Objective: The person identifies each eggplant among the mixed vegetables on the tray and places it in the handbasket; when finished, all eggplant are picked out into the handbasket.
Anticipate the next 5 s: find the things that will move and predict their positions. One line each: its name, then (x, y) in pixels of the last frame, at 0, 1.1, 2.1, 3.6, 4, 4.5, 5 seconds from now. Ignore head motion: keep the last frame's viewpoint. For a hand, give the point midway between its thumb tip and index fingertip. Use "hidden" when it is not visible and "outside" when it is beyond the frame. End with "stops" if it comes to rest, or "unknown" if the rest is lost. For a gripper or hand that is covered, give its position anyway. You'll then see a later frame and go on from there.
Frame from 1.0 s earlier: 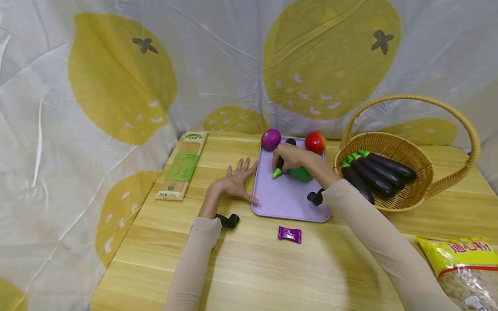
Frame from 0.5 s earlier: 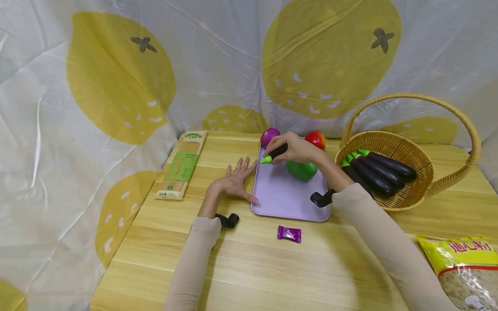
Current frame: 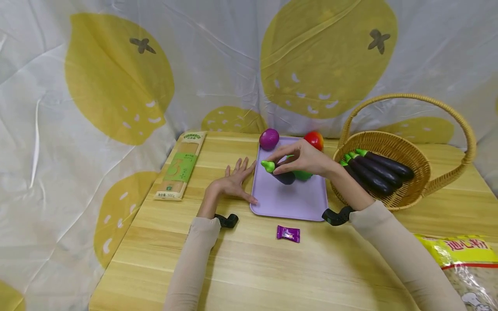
dark purple eggplant with green stem: (282, 173) (296, 184) (365, 159) (371, 174) (370, 178) stops
right hand: (266, 167) (275, 179) (341, 139) (345, 158) (347, 158) (348, 160) (349, 163)

